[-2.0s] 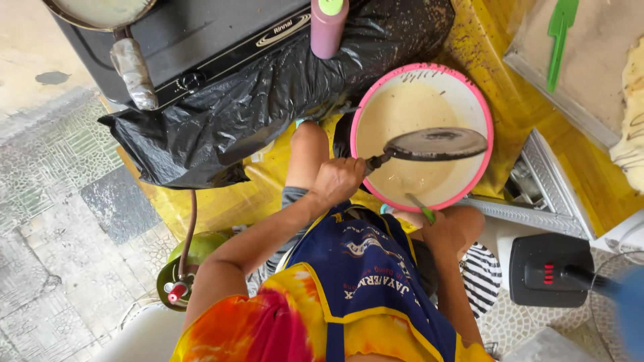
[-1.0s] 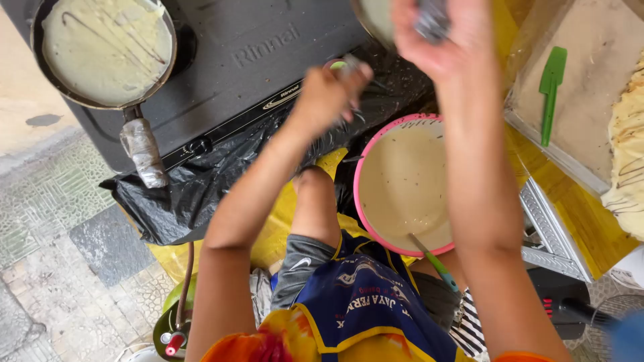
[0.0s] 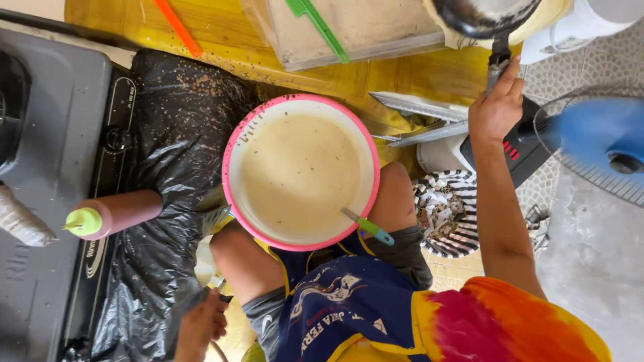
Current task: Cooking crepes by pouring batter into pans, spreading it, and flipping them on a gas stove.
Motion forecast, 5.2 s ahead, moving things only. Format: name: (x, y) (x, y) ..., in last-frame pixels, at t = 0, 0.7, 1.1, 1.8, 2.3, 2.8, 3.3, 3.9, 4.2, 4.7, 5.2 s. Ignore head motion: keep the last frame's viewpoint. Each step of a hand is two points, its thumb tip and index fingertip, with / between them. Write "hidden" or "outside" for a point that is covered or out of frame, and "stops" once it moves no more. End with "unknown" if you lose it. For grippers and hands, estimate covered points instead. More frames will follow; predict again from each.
small black frying pan with wrapped handle: (487, 12) (300, 59) outside (282, 250) (285, 249) outside (232, 255) (275, 211) (271, 220) (236, 221) (260, 204)
squeeze bottle of chocolate sauce with green cap: (116, 213) (116, 213) (116, 213) (339, 242) (386, 258) (145, 198) (140, 214) stops
ladle with green handle: (366, 225) (366, 225) (366, 225) (366, 225) (366, 225) (366, 225) (346, 224) (377, 202) (338, 219) (302, 204) (300, 239)
left hand: (211, 287)/(225, 308) (326, 233)/(294, 188) outside (293, 302)/(290, 316) (299, 303)/(294, 315) outside (263, 333)/(256, 345) (262, 270)/(243, 281) (264, 265)/(258, 286) (243, 278)/(258, 283) (279, 258)/(288, 265)
right hand: (487, 92)/(521, 58) (360, 138)/(373, 130) (146, 246)/(145, 190) (319, 263)/(324, 223) (348, 268)/(360, 233) (145, 218)/(136, 167) (355, 227)/(353, 205) (430, 208)/(426, 191) (403, 231)/(394, 210) (368, 219)/(353, 208) (374, 254)/(357, 246)

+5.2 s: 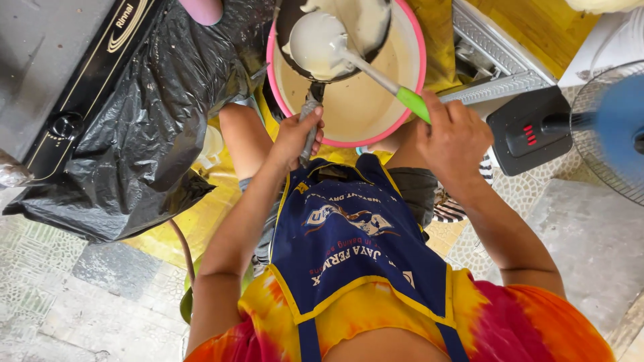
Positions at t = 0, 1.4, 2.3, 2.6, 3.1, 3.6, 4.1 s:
small black frying pan with wrapped handle: (332, 30) (364, 69) (346, 58) (325, 60) outside outside outside
small black frying pan with wrapped handle: (12, 173) (12, 173) (12, 173) outside outside outside outside
ladle with green handle: (367, 70) (402, 115) hidden hidden (393, 140) stops
left hand: (320, 109)/(321, 126) (285, 126)/(281, 124) (303, 141)/(298, 148) (276, 141)/(276, 150) outside/(20, 147) outside/(13, 157) (166, 165)/(209, 178)
right hand: (432, 114)/(427, 90) (427, 136)/(427, 131) (233, 152)/(225, 141) outside outside/(69, 3) (495, 84)/(477, 66) (564, 46)/(605, 11)

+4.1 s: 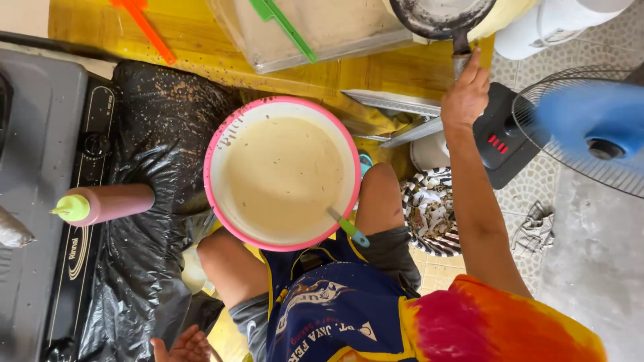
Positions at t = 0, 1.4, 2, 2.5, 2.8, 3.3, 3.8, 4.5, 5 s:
small black frying pan with wrapped handle: (443, 14) (146, 282) (274, 221) (120, 251) outside (168, 252) (240, 207) (222, 199) (228, 185)
squeeze bottle of chocolate sauce with green cap: (106, 203) (173, 203) (336, 220) (207, 174) (119, 191) hidden hidden (126, 200) (126, 200)
ladle with green handle: (347, 226) (347, 226) (347, 226) (347, 226) (345, 223) (340, 218) (355, 176) (285, 182) (270, 206)
left hand: (152, 338)/(197, 327) (200, 351)/outside (277, 288)/(278, 302) (201, 334)/(197, 333) outside (217, 311)/(205, 313) (237, 274)/(231, 283) (219, 247)/(224, 263) (255, 251)/(264, 247)
right hand: (468, 82)/(482, 49) (153, 223)/(160, 178) (316, 251)/(335, 215) (190, 179)/(187, 139) (122, 211)/(113, 162) (346, 226)/(359, 225) (397, 198)/(400, 177) (358, 209)/(338, 192) (355, 229)/(331, 218)

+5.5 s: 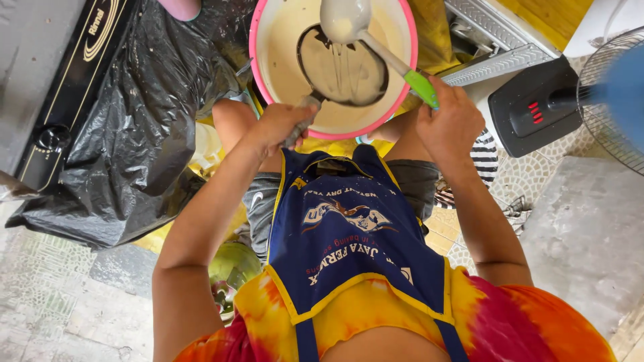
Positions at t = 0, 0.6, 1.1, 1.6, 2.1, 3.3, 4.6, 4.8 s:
small black frying pan with wrapped handle: (342, 65) (364, 59) (369, 57) (314, 55) (338, 61) outside hidden hidden
ladle with green handle: (382, 52) (400, 49) (397, 43) (411, 66) (375, 118) (396, 125) stops
left hand: (316, 107)/(310, 121) (321, 137)/(318, 145) (324, 138)/(321, 147) (289, 132)/(271, 131) (281, 130)/(270, 119) outside (224, 89)/(231, 102) (337, 59)/(331, 40)
right hand: (425, 106)/(432, 80) (444, 115)/(450, 86) (437, 103)/(443, 79) (443, 106)/(446, 90) (394, 133)/(391, 119) outside (573, 13)/outside outside

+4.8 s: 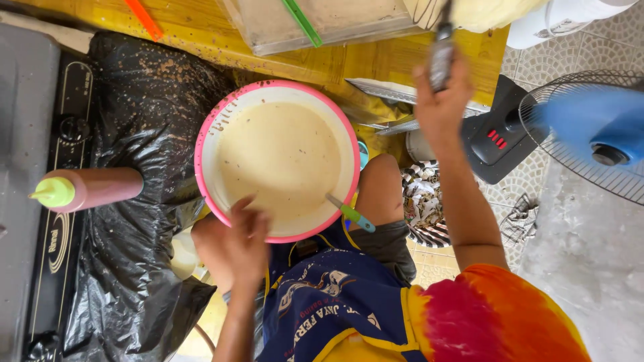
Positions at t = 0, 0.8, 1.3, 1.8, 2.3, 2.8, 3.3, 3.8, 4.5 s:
small black frying pan with wrapped handle: (443, 45) outside (244, 231) (273, 222) (21, 320) (166, 243) (240, 214) (238, 212) (209, 204)
squeeze bottle of chocolate sauce with green cap: (89, 188) (83, 184) (307, 257) (339, 228) (134, 189) (94, 220) stops
ladle with green handle: (349, 212) (349, 212) (349, 212) (349, 212) (349, 212) (345, 201) (341, 188) (301, 215) (245, 232)
left hand: (263, 215)/(253, 199) outside (257, 298)/(257, 307) (279, 289)/(276, 297) outside (220, 329)/(211, 338) (240, 277)/(229, 287) (229, 263)/(229, 283) (240, 275)/(252, 275)
right hand: (416, 66)/(437, 46) (78, 211)/(72, 163) (287, 289)/(296, 239) (319, 245)/(341, 207) (133, 213)/(124, 160) (304, 223)/(299, 193) (387, 193)/(382, 190) (364, 231)/(353, 211) (333, 251)/(299, 246)

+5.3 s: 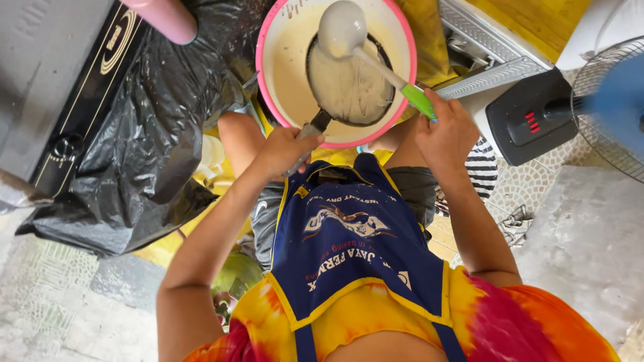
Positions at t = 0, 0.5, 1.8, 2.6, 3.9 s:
small black frying pan with wrapped handle: (350, 78) (365, 72) (328, 80) (186, 79) hidden
small black frying pan with wrapped handle: (20, 193) (20, 193) (20, 193) outside outside
ladle with green handle: (380, 68) (406, 51) (371, 138) hidden (390, 142)
left hand: (321, 140)/(313, 149) (325, 148)/(321, 157) (282, 133)/(284, 129) (238, 176)/(243, 184) (190, 154)/(166, 172)
right hand: (424, 115)/(428, 92) (445, 108)/(451, 83) (388, 154)/(384, 139) outside (538, 48)/(586, 18)

